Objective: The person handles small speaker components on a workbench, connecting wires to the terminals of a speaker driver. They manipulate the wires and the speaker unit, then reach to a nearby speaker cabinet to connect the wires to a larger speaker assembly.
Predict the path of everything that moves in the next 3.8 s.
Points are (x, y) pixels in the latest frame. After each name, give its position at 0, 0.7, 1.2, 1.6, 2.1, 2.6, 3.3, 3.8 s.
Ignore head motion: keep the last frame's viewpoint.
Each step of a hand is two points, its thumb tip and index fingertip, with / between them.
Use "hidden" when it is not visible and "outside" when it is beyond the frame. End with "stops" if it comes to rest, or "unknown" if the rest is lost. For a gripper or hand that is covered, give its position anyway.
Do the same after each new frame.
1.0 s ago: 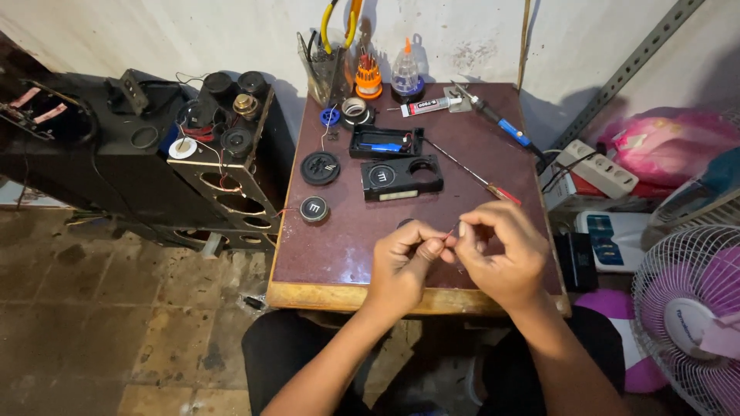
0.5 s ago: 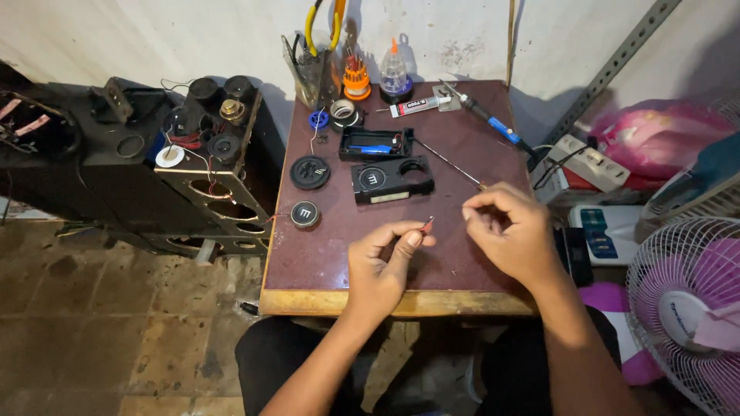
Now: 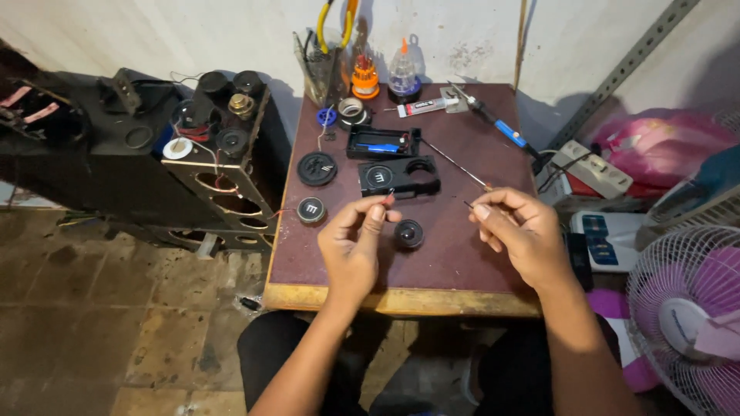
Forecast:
thin red wire with small white connector: (388, 201) (373, 238) (360, 292) (360, 235) (403, 223) (397, 231) (434, 225) (438, 217)
left hand: (380, 206)/(390, 200) (357, 248)/(377, 236) (338, 302)/(361, 285) (344, 243)/(367, 232) (392, 212)/(402, 206) (385, 208)/(394, 204) (431, 231)/(438, 228) (417, 225)/(424, 225)
right hand: (480, 208)/(473, 205) (340, 153)/(339, 154) (214, 253)/(215, 255) (359, 192)/(354, 188) (409, 241)/(402, 237) (403, 250)/(395, 240) (439, 218)/(436, 214) (463, 202)/(459, 205)

